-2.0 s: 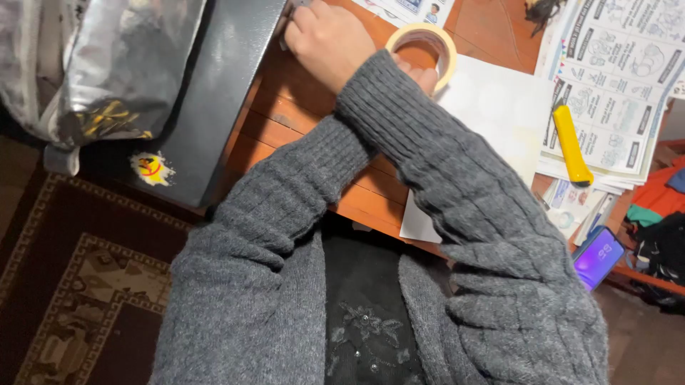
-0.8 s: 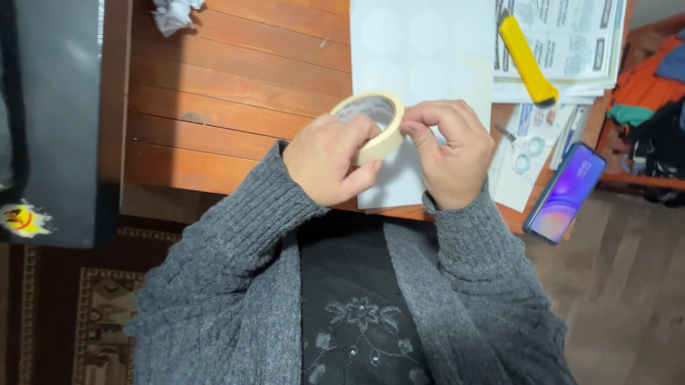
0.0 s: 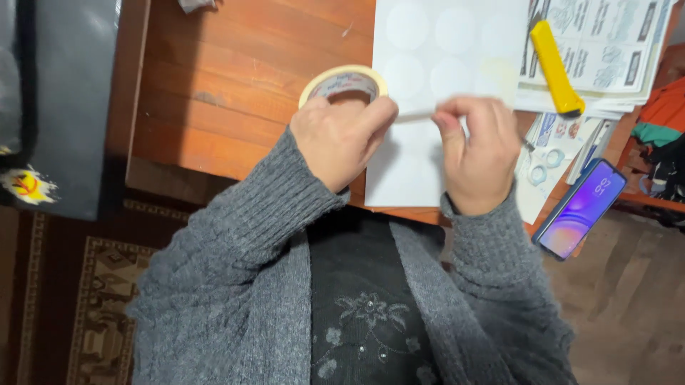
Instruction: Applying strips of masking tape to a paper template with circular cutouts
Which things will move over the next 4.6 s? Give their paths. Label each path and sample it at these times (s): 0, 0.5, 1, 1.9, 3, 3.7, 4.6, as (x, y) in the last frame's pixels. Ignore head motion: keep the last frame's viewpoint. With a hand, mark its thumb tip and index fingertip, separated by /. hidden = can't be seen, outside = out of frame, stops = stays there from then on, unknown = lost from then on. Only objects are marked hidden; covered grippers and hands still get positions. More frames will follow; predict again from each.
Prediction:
roll of cream masking tape: (344, 98) (351, 88) (331, 95) (243, 90) stops
short strip of masking tape: (415, 114) (413, 123) (438, 116) (473, 106) (454, 115) (453, 100) (429, 95)
left hand: (386, 114)/(382, 119) (384, 101)/(385, 123) (355, 114)/(364, 123) (298, 109)/(288, 84) (395, 175)/(379, 162) (345, 130)/(335, 140) (387, 182)/(388, 122)
right hand: (425, 117)/(444, 102) (421, 99)/(433, 120) (406, 153)/(419, 154) (462, 158)/(490, 124) (432, 160)/(472, 122) (431, 158)/(464, 118) (440, 153)/(442, 112)

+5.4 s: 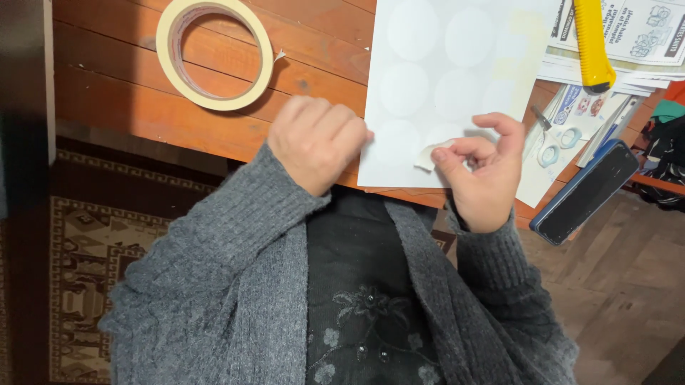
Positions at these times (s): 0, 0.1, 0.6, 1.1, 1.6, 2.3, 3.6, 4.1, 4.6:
roll of cream masking tape: (215, 53) (215, 53) (215, 53) (215, 53) (215, 53) (215, 53) (213, 50) (323, 134) (361, 180)
short strip of masking tape: (430, 157) (424, 159) (417, 154) (421, 143) stops
left hand: (373, 125)/(357, 135) (394, 144)/(378, 142) (401, 198)/(408, 159) (410, 205)/(407, 161) (404, 196)/(408, 140) (403, 195)/(401, 123) (299, 96)/(250, 65) (358, 182)/(338, 181) (375, 226)/(412, 199)
right hand: (432, 148)/(470, 124) (425, 149)/(470, 119) (413, 150)/(454, 129) (417, 215)/(407, 148) (416, 206)/(428, 124) (415, 224)/(406, 153) (399, 184)/(407, 124) (387, 200)/(406, 152) (403, 216)/(412, 218)

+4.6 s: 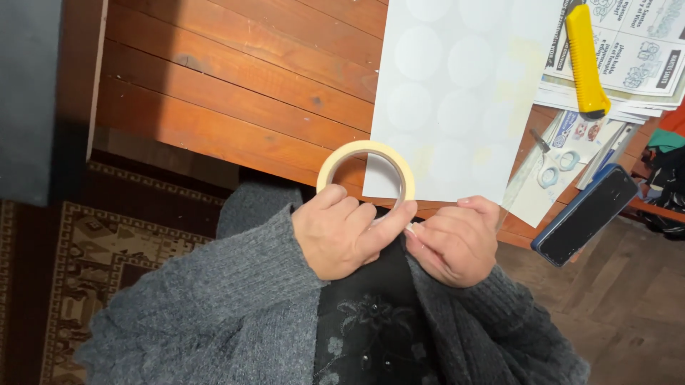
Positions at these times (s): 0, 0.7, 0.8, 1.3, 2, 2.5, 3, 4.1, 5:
roll of cream masking tape: (366, 188) (340, 178) (342, 179) (352, 187) (270, 87) (265, 81) (268, 89) stops
short strip of masking tape: (411, 228) (408, 226) (407, 226) (404, 225) (462, 129) (436, 134) (422, 131) stops
left hand: (378, 233)/(413, 208) (384, 208)/(387, 204) (386, 209)/(389, 205) (393, 228)/(396, 219) (320, 119)/(338, 94) (318, 104)/(321, 68) (353, 137)/(337, 86) (418, 159)/(422, 124) (405, 161)/(409, 102)
right hand: (405, 228)/(413, 231) (391, 213)/(396, 219) (392, 211)/(397, 224) (407, 234)/(399, 243) (447, 136)/(479, 114) (443, 127)/(448, 119) (451, 136)/(436, 126) (430, 186)/(423, 126) (417, 202)/(421, 130)

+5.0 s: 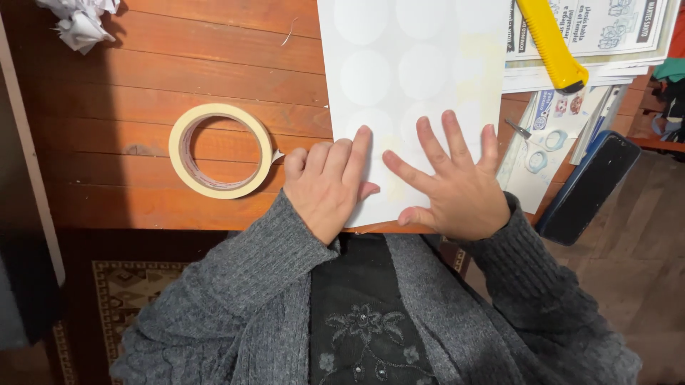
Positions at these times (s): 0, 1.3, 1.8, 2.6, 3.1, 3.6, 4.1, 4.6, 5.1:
left hand: (377, 184)/(365, 129) (375, 190)/(361, 128) (373, 193)/(354, 129) (378, 188)/(361, 130) (378, 188)/(359, 132) (378, 190)/(359, 133) (379, 190)/(362, 134) (383, 190)/(365, 137) (397, 220)/(383, 177)
right hand: (396, 227)/(385, 150) (395, 195)/(407, 143) (396, 199)/(398, 134) (401, 184)/(431, 157) (399, 180)/(430, 164) (395, 181)/(414, 152) (393, 191)/(400, 140) (425, 259)/(433, 253) (444, 282)/(439, 246)

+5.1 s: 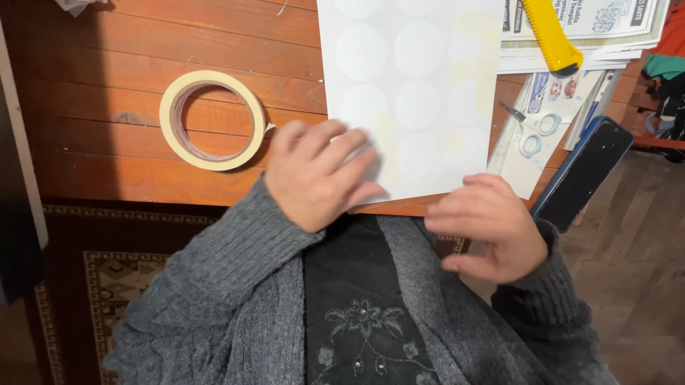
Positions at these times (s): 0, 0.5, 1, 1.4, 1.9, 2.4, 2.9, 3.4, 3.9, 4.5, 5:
roll of cream masking tape: (212, 120) (212, 120) (212, 120) (193, 112) (248, 144) (304, 164) (282, 164) (278, 189) (290, 202) (207, 110) (212, 110)
short strip of masking tape: hidden hidden hidden hidden hidden hidden (354, 208) (345, 212) (372, 158) (399, 104) (394, 100)
left hand: (388, 192)/(374, 149) (387, 306)/(437, 247) (277, 174)/(243, 142) (236, 142)/(224, 143) (290, 183)/(274, 181) (332, 212)/(324, 198) (329, 205)/(333, 182) (334, 213)/(337, 198) (344, 230)/(347, 215) (251, 136)/(270, 105) (259, 126)/(273, 101)
right hand: (435, 259)/(430, 223) (434, 232)/(441, 165) (435, 204)/(429, 188) (395, 205)/(393, 198) (378, 171)/(395, 120) (341, 204)/(345, 178) (365, 210)/(376, 210) (342, 206)/(350, 202) (354, 223)/(360, 226) (403, 94)/(440, 67) (385, 102)/(423, 79)

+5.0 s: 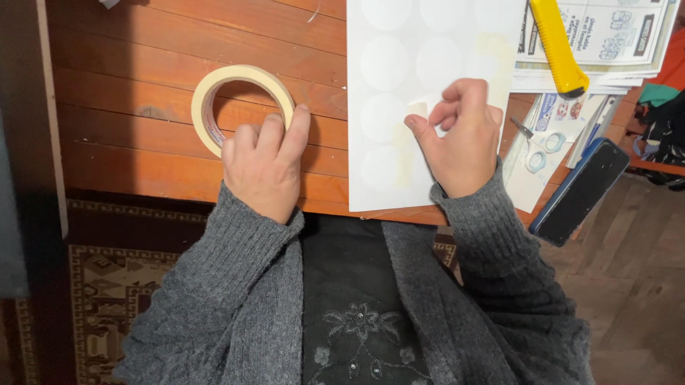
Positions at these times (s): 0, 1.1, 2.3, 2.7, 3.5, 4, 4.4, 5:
roll of cream masking tape: (243, 113) (248, 114) (251, 115) (248, 115) (356, 205) (342, 215) (345, 219) (342, 222)
short strip of masking tape: hidden hidden hidden hidden hidden (397, 229) (393, 243) (413, 267)
left hand: (287, 132)/(304, 109) (280, 133)/(303, 108) (291, 132)/(307, 113) (293, 134)/(305, 116) (366, 253)/(408, 232) (384, 242)/(388, 237) (389, 258)/(383, 246) (373, 258)/(372, 243)
right hand: (408, 116)/(447, 97) (408, 146)/(448, 102) (411, 207)/(437, 162) (413, 198)/(443, 159) (390, 222)/(392, 230) (384, 246)/(406, 221) (388, 252)/(388, 249) (433, 272)/(424, 272)

